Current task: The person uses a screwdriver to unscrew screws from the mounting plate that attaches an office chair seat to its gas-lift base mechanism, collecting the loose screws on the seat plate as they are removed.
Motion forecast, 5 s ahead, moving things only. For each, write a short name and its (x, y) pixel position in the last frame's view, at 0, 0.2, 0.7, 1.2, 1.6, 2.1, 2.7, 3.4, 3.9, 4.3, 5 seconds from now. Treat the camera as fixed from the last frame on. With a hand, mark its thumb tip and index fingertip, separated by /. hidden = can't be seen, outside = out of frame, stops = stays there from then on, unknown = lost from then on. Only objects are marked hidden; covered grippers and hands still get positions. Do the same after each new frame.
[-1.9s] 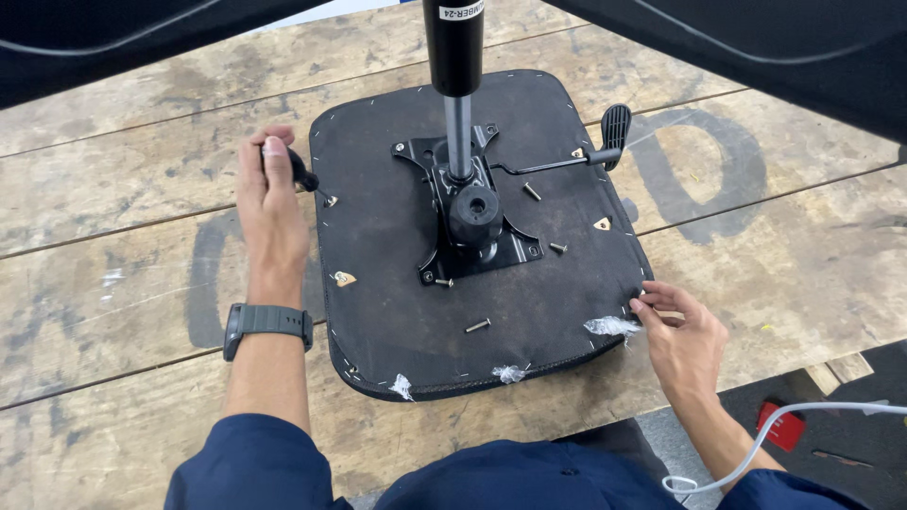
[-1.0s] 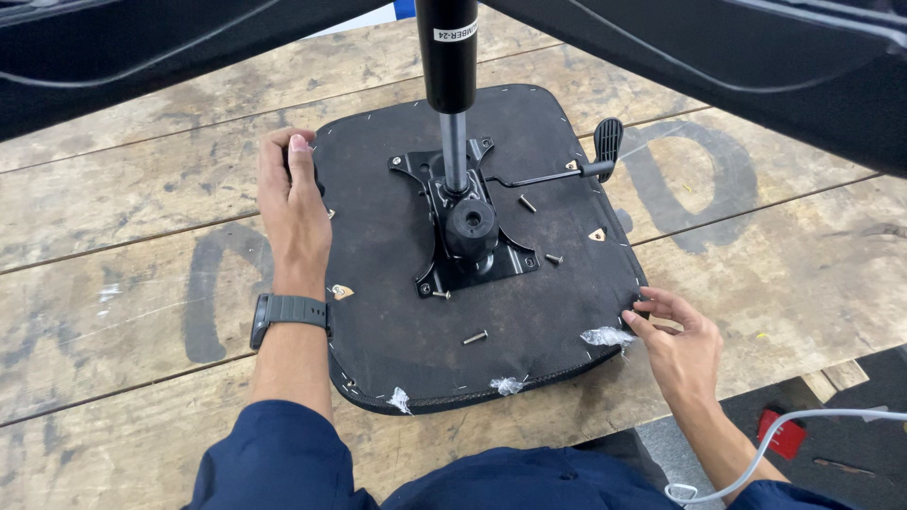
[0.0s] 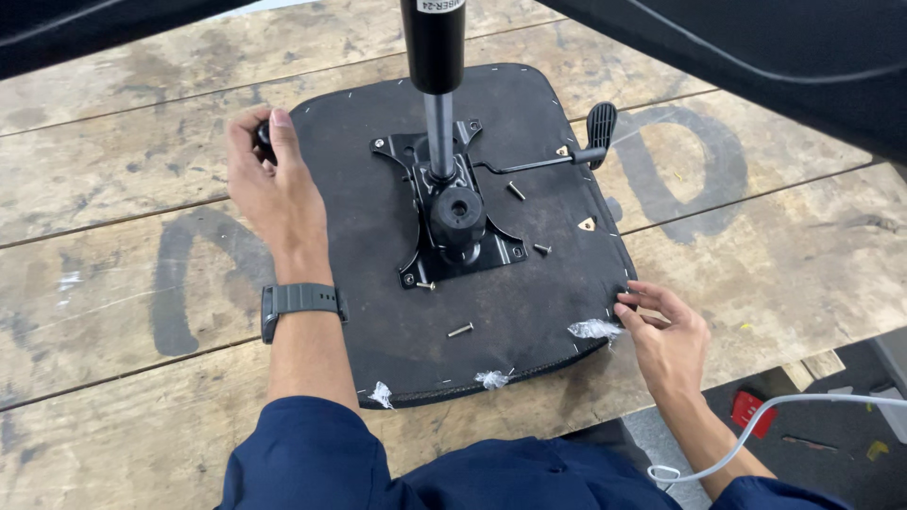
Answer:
black-handled screwdriver: (266, 142) (258, 154) (279, 140) (294, 159) (300, 143) (314, 152) (312, 138) (249, 164) (258, 168) (257, 166) (262, 172)
left hand: (277, 112)/(284, 123) (270, 115)/(263, 138) (285, 114)/(302, 123) (331, 113)/(306, 142) (322, 123)/(313, 118) (357, 130)/(323, 144) (337, 125)/(326, 121) (226, 111)/(214, 111) (233, 119)/(224, 121) (230, 113)/(223, 115) (256, 114)/(248, 138)
right hand: (623, 308)/(630, 284) (622, 306)/(630, 283) (618, 302)/(628, 283) (621, 304)/(627, 281) (619, 305)/(626, 282) (618, 305)/(624, 284) (628, 305)/(623, 287) (629, 304)/(623, 285) (630, 304)/(622, 287) (621, 304)/(615, 287) (525, 319)/(520, 305)

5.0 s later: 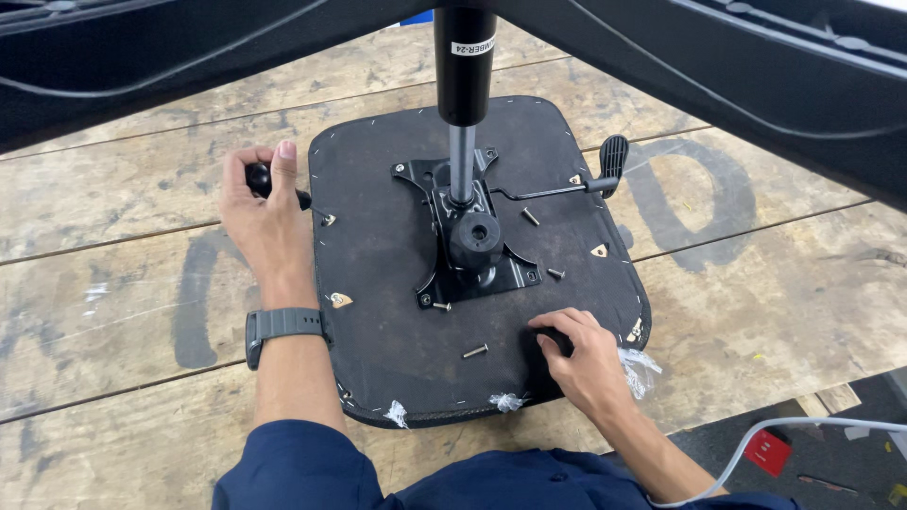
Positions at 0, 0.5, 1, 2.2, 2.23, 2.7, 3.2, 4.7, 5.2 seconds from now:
black-handled screwdriver: (291, 194) (296, 184) (286, 185) (320, 173) (314, 179) (345, 186) (345, 184) (334, 179) (338, 180)
left hand: (288, 140)/(279, 162) (276, 139)/(279, 146) (282, 144)/(271, 147) (348, 152)/(329, 169) (348, 153)/(328, 174) (371, 180)/(338, 145) (371, 260)/(331, 210) (383, 295)/(360, 278) (384, 295)/(362, 279)
right hand: (540, 339)/(534, 325) (540, 336)/(536, 326) (541, 336)/(536, 328) (503, 320)/(499, 311) (494, 313)/(490, 304) (332, 168)/(357, 136) (338, 175)/(340, 145) (322, 191)/(321, 166) (331, 190)/(331, 150)

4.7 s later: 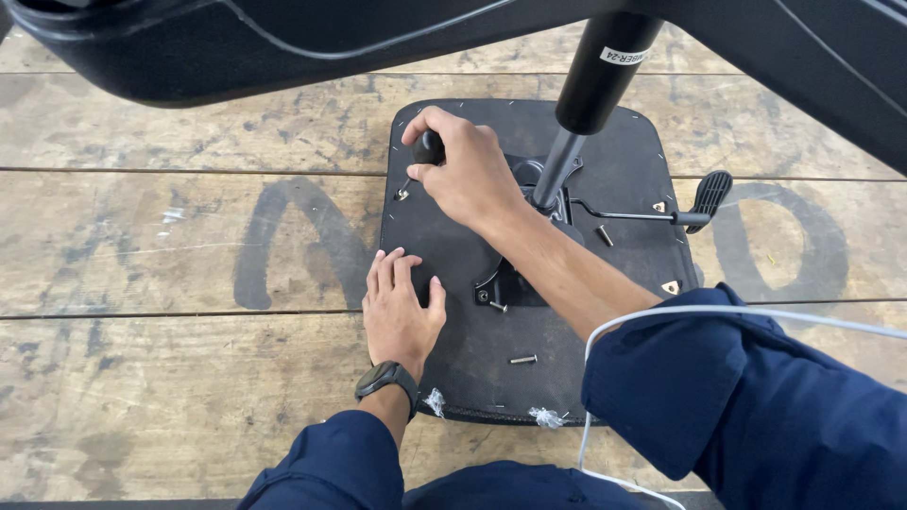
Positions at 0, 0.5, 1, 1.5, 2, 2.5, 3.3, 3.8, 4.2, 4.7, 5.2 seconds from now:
right hand: (408, 168)/(413, 143) (419, 169)/(429, 130) (425, 159)/(428, 118) (405, 141)/(424, 113) (411, 152)/(404, 125) (418, 153)/(411, 122) (416, 160)/(417, 139) (426, 161)/(422, 136) (417, 154)/(428, 117) (406, 144)/(432, 149) (412, 154)/(433, 136)

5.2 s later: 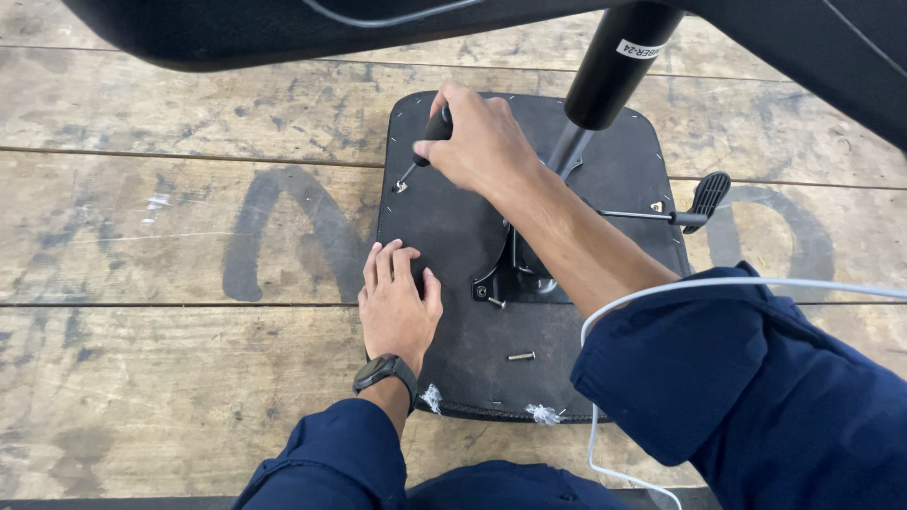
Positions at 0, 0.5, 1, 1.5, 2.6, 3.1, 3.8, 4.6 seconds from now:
black-handled screwdriver: (427, 150) (427, 150) (423, 149) (420, 153) (417, 145) (407, 149) (418, 138) (419, 145)
right hand: (416, 145)/(438, 128) (437, 146)/(436, 121) (425, 138)/(438, 120) (416, 123)/(430, 124) (409, 121)/(430, 124) (376, 135)/(424, 153) (407, 113)/(434, 103) (424, 125)/(431, 103)

